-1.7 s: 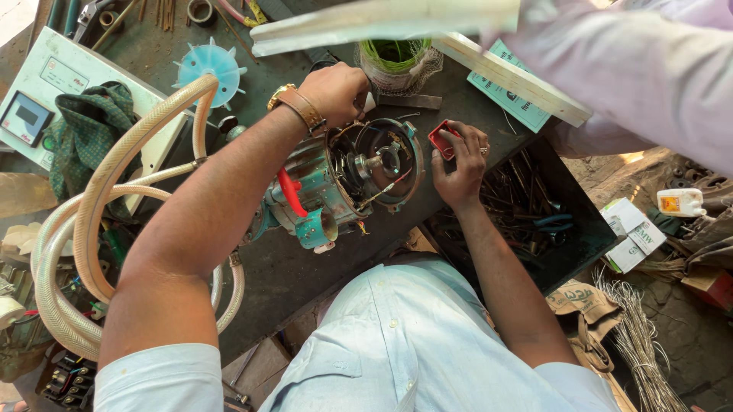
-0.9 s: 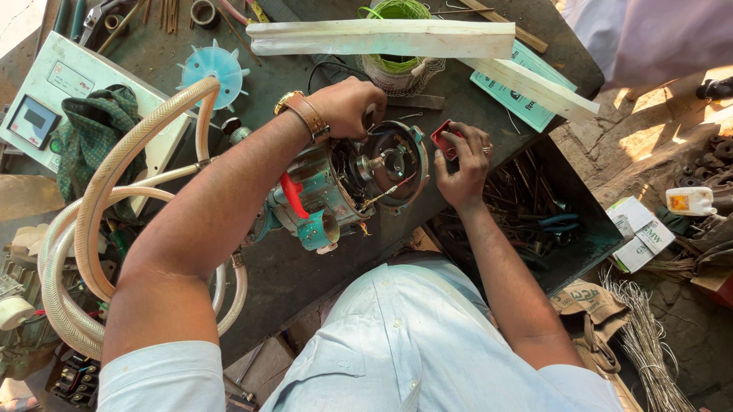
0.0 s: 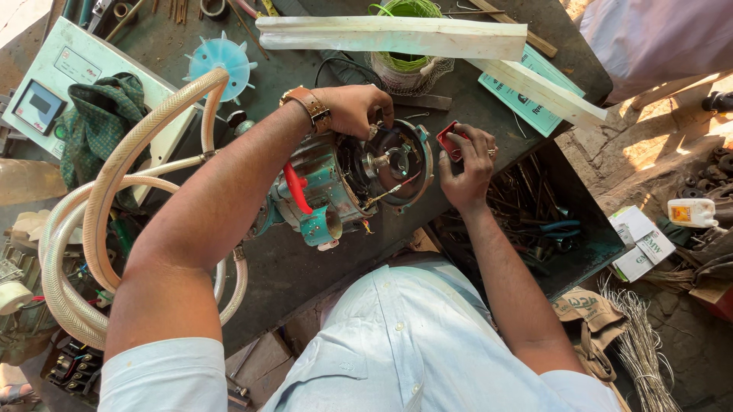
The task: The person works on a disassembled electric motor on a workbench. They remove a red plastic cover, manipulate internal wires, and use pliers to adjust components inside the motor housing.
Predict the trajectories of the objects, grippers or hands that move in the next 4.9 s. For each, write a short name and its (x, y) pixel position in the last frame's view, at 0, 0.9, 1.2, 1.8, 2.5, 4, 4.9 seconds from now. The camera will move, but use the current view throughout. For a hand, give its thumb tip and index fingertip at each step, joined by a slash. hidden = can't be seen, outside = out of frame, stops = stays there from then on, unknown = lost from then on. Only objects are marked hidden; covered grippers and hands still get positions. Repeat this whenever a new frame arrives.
left hand: (367, 141)/(386, 126) (378, 101)/(379, 95) (371, 100)/(370, 90) (370, 133)/(383, 120) (374, 137)/(381, 138) (369, 97)/(371, 86) (373, 135)/(375, 123)

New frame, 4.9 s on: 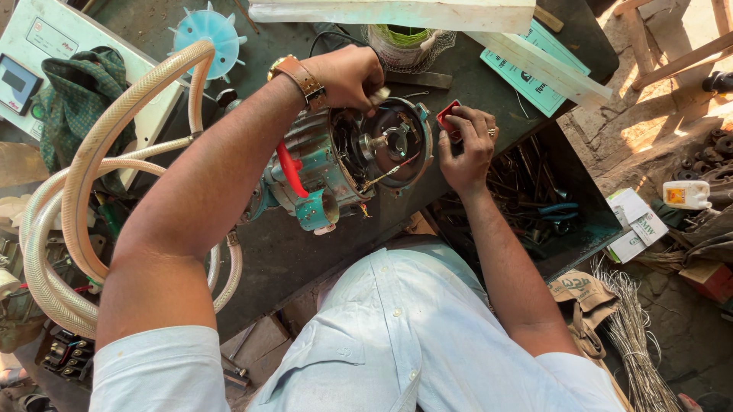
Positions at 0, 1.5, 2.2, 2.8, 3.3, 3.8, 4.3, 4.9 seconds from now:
small folded piece of sandpaper: (378, 96) (374, 86) (374, 125) (377, 111) (373, 112) (382, 121) (387, 122) (395, 97)
left hand: (369, 114)/(371, 100) (369, 98)/(378, 90) (369, 128)/(385, 107) (369, 128)/(385, 122) (360, 113)/(377, 114) (375, 113)/(389, 117) (382, 114)/(394, 115) (395, 95)/(397, 86)

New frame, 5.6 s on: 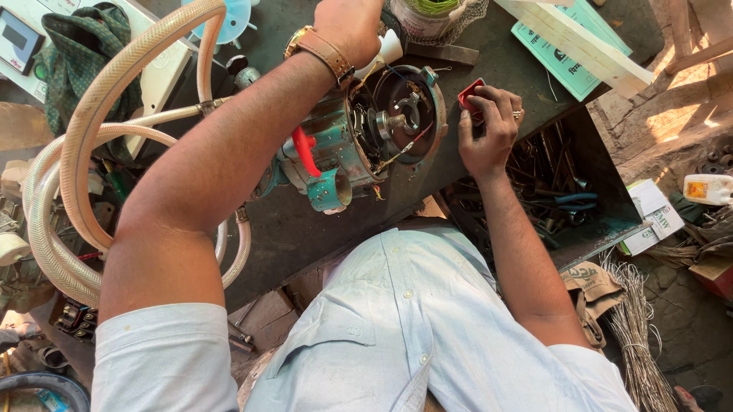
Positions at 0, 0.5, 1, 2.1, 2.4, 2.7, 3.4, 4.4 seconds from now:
small folded piece of sandpaper: hidden hidden hidden hidden (417, 67) (444, 118) hidden hidden
left hand: (371, 32)/(377, 7) (377, 13)/(377, 7) unknown
right hand: (467, 114)/(470, 104) (467, 115)/(471, 104) (467, 113)/(470, 103) (461, 121)/(466, 107) (454, 120)/(464, 91) (435, 159)/(440, 126) (618, 167)/(611, 158) (411, 163)/(415, 156)

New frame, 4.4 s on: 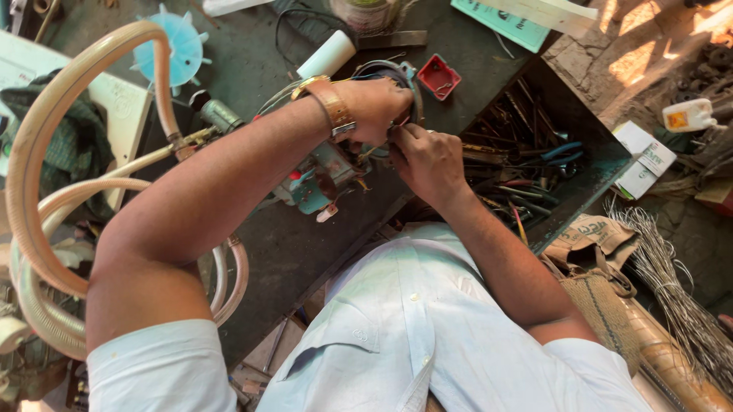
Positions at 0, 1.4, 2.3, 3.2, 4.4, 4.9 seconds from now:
green booklet: (504, 21) (575, 22) outside (510, 20) stops
left hand: (371, 136)/(394, 114) (372, 134)/(389, 124) (371, 136)/(377, 139) (385, 132)/(395, 132) (380, 111)/(393, 100) (387, 141)/(403, 127)
right hand: (392, 148)/(394, 139) (577, 47)/(587, 26) (716, 133)/(718, 115) (698, 120)/(677, 119) (397, 146)/(394, 134) (393, 157)/(400, 148)

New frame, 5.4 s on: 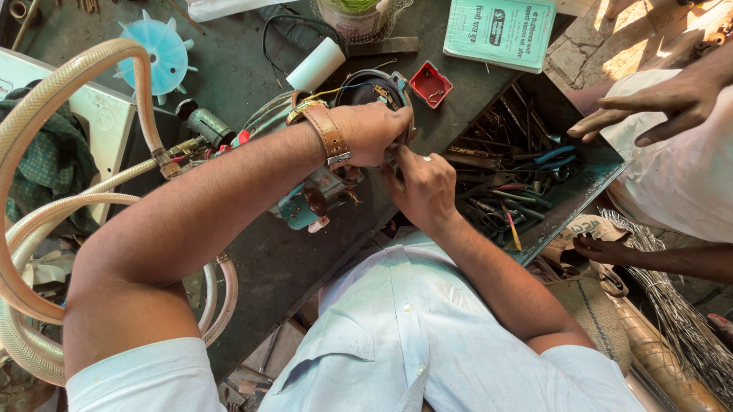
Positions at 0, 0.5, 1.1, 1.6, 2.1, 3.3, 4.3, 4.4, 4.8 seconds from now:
left hand: (374, 156)/(398, 126) (371, 152)/(397, 124) (368, 60)/(377, 47) (355, 38)/(352, 27) (352, 39)/(352, 22) (343, 44)/(354, 23) (366, 86)/(371, 77) (369, 93)/(373, 86) (368, 130)/(374, 125)
right hand: (385, 166)/(393, 152) (380, 161)/(387, 158) (391, 178)/(392, 170) (391, 158)/(387, 148) (381, 160)/(377, 145) (381, 162)/(369, 143) (393, 161)/(389, 164) (392, 167)/(389, 166) (388, 171)/(381, 157)

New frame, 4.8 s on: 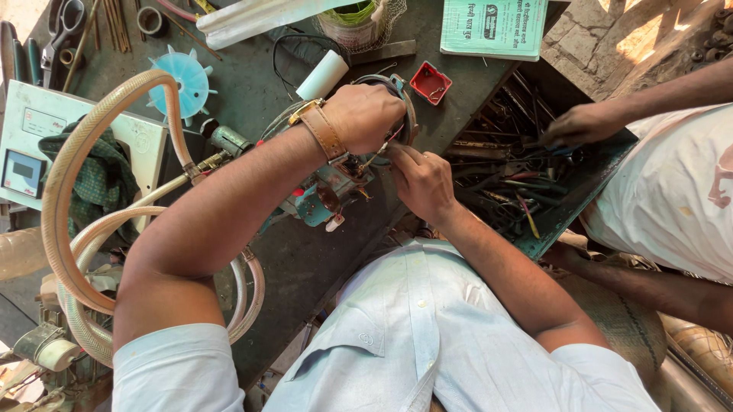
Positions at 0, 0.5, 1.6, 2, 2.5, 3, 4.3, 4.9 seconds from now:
left hand: (376, 129)/(382, 125) (367, 112)/(381, 97) (369, 118)/(377, 102) (369, 119)/(375, 99) (381, 146)/(393, 141) (374, 148)/(402, 129) (377, 139)/(381, 132) (391, 151)/(397, 143)
right hand: (398, 166)/(391, 153) (393, 150)/(384, 140) (386, 150)/(380, 145) (377, 137)/(375, 129) (403, 160)/(397, 155) (395, 168)/(391, 162) (389, 175)/(380, 159) (393, 161)/(389, 161)

